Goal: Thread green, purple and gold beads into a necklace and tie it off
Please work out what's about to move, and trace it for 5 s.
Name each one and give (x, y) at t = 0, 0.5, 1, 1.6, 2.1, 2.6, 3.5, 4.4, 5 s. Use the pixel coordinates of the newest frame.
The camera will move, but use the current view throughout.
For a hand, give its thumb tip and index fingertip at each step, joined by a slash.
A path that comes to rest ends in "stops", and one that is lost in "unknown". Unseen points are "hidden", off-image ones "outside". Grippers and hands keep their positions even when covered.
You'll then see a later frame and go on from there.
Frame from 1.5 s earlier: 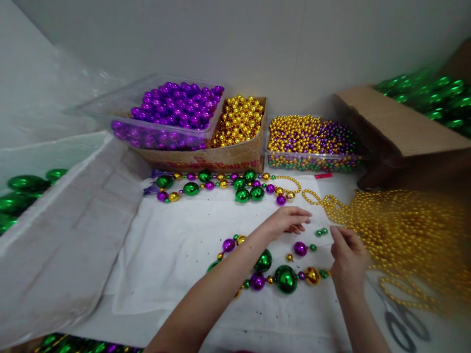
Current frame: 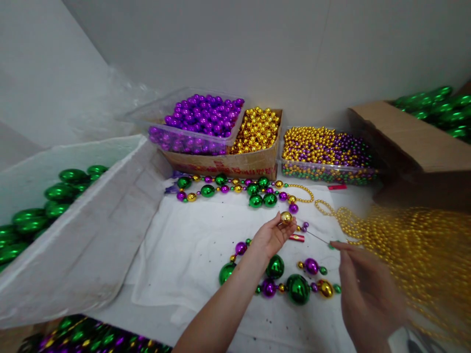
long threading needle: (315, 236) (306, 239) (307, 233) (309, 211) (319, 219) (325, 221) hidden (333, 227) (322, 232)
medium gold bead: (286, 218) (290, 221) (299, 227) (319, 236) (324, 250) (319, 258) stops
small purple bead: (303, 228) (303, 228) hidden hidden hidden hidden hidden (290, 216) (290, 221)
left hand: (281, 214)/(285, 216) (285, 220)/(290, 219) (294, 221)/(300, 220) (317, 211)/(324, 212) (314, 206)/(321, 207) (314, 208)/(321, 211) (306, 237)/(309, 233) (288, 218)/(292, 212) (288, 222)/(291, 216)
right hand: (343, 260)/(342, 251) (321, 262)/(319, 256) (314, 247)/(312, 242) (324, 235)/(322, 229) (330, 230)/(328, 232) (335, 231)/(335, 231) unknown

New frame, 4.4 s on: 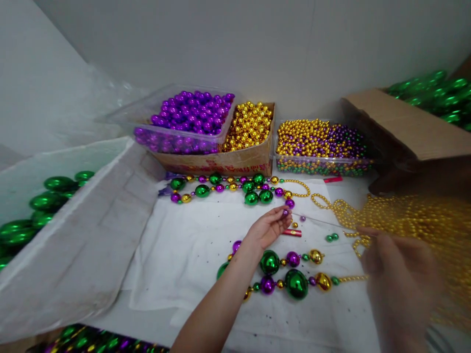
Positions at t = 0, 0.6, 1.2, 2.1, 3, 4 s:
long threading needle: (327, 223) (317, 228) (313, 227) (303, 210) (305, 212) (305, 233)
small purple bead: (286, 213) (284, 218) (285, 218) (321, 241) (314, 259) (314, 259)
large green bead: (266, 197) (266, 197) (266, 197) (266, 197) (267, 193) (277, 221)
left hand: (284, 215)/(287, 209) (284, 219)/(286, 213) (284, 219)/(286, 212) (311, 209)/(317, 216) (276, 200)/(271, 189) (267, 211)/(282, 217)
right hand: (378, 238)/(380, 244) (362, 243)/(361, 246) (357, 243)/(356, 245) (320, 230)/(318, 228) (344, 228)/(347, 237) (338, 255)/(340, 247)

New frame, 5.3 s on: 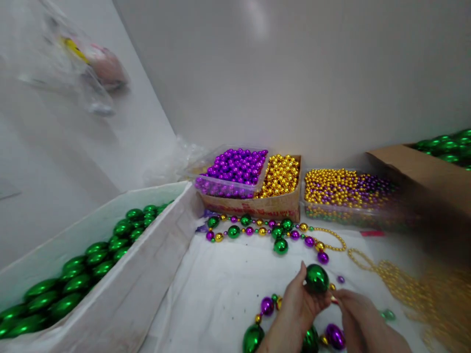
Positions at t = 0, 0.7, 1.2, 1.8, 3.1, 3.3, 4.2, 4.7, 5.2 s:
long threading needle: hidden (353, 306) (357, 311) (360, 307) (334, 292) (334, 287) (358, 245) (342, 238) (306, 217)
large green bead: (316, 279) (324, 281) (323, 279) (318, 278) (320, 283) (323, 278) (361, 281) (358, 268) (326, 246)
left hand: (301, 263)/(323, 279) (310, 263)/(329, 280) (309, 262)/(328, 279) (306, 262)/(323, 279) (307, 264)/(325, 280) (312, 266)/(322, 276) (364, 267)/(380, 268) (354, 247)/(364, 250) (321, 230)/(328, 232)
right hand: (344, 319)/(335, 303) (379, 335)/(367, 326) (389, 351)/(376, 345) (396, 341)/(382, 334) (346, 312)/(336, 303) (345, 305)/(336, 297) (368, 291)/(365, 267) (387, 272)/(376, 258) (381, 272)/(375, 262)

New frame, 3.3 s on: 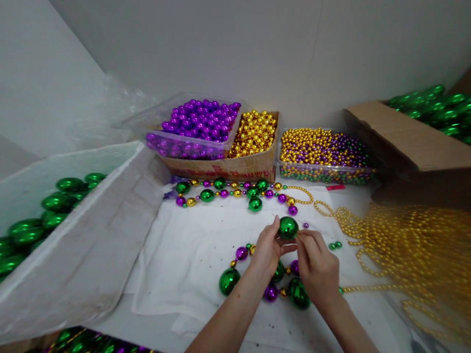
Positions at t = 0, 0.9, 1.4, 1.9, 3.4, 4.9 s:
long threading needle: (296, 234) (321, 197) (308, 193) (276, 176) (296, 197) outside
unfinished bead necklace: (274, 281) (274, 281) (274, 281) (274, 281) (274, 281) (280, 290)
medium gold bead: (312, 252) (312, 252) (312, 252) (312, 252) (312, 252) (312, 284)
large green bead: (288, 228) (319, 226) (318, 217) (293, 202) (307, 236) (337, 281)
left hand: (279, 220)/(287, 227) (323, 215)/(336, 214) (317, 200)/(325, 201) (289, 188)/(296, 189) (304, 211)/(314, 214) (297, 292)/(298, 277)
right hand: (303, 246)/(296, 242) (323, 233)/(323, 215) (340, 217)/(333, 207) (336, 218)/(332, 211) (306, 231)/(304, 224) outside/(465, 220)

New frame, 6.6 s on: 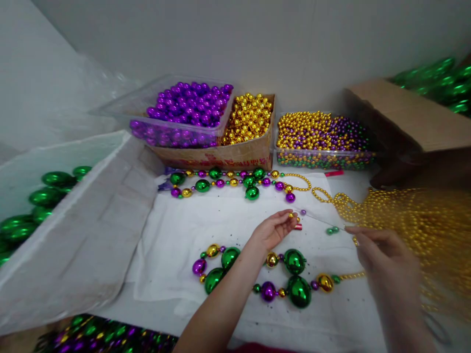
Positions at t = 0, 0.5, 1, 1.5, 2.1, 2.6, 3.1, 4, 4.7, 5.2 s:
long threading needle: (324, 221) (315, 227) (317, 227) (315, 226) (315, 227) (276, 210) (288, 204) (310, 204) (336, 191) (330, 215)
medium gold bead: (272, 260) (272, 260) (272, 260) (272, 260) (272, 260) (272, 260) (272, 260) hidden (284, 247) (286, 258)
small purple bead: (281, 257) (281, 257) (281, 257) (281, 257) (281, 257) (281, 257) (281, 257) hidden (294, 245) (299, 258)
large green bead: (294, 262) (294, 262) (294, 262) (294, 262) (294, 262) (294, 262) (294, 262) (294, 262) (307, 244) (313, 258)
small gold bead: (291, 215) (284, 216) (285, 216) (284, 216) (285, 216) (297, 221) (312, 246) (313, 245) (323, 242) (328, 254)
left hand: (288, 217)/(291, 212) (282, 216)/(284, 216) (282, 216)/(286, 216) (281, 216)/(285, 215) (282, 217)/(285, 216) (289, 211)/(294, 215) (298, 205)/(303, 212) (319, 234)/(319, 239) (295, 233)/(294, 238) (300, 238)/(298, 241)
right hand: (356, 234)/(363, 240) (348, 242)/(351, 242) (349, 243)/(352, 241) (349, 240)/(354, 239) (345, 239)/(348, 237) (315, 225)/(307, 224) (310, 227)/(309, 229) (330, 219)/(325, 217) (358, 213)/(355, 214) (368, 227)/(368, 231)

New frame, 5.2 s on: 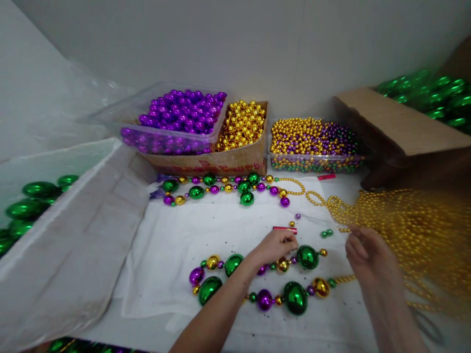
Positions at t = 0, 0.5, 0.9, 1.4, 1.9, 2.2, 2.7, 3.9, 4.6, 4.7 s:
long threading needle: (324, 220) (308, 232) (314, 230) (308, 237) (306, 237) (302, 237) (291, 226) (297, 203) (314, 209) (318, 205)
medium purple bead: (285, 202) (286, 200) (281, 219) (277, 224) (280, 227) (283, 226) (294, 229) (313, 228) (321, 236) (323, 237)
left hand: (296, 243)/(295, 246) (292, 202)/(284, 200) (277, 216)/(283, 217) (273, 221)/(282, 223) (276, 224)/(283, 225) (278, 225)/(285, 223) (289, 228)/(292, 220) (307, 210)/(310, 214) (309, 209)/(309, 205) (310, 217)/(310, 213)
right hand: (360, 230)/(361, 235) (343, 232)/(344, 239) (357, 233)/(355, 239) (344, 250)/(341, 243) (333, 252)/(329, 242) (324, 254)/(318, 242) (319, 248)/(317, 242) (320, 227)/(317, 220) (318, 218)/(319, 221) (322, 215)/(322, 218)

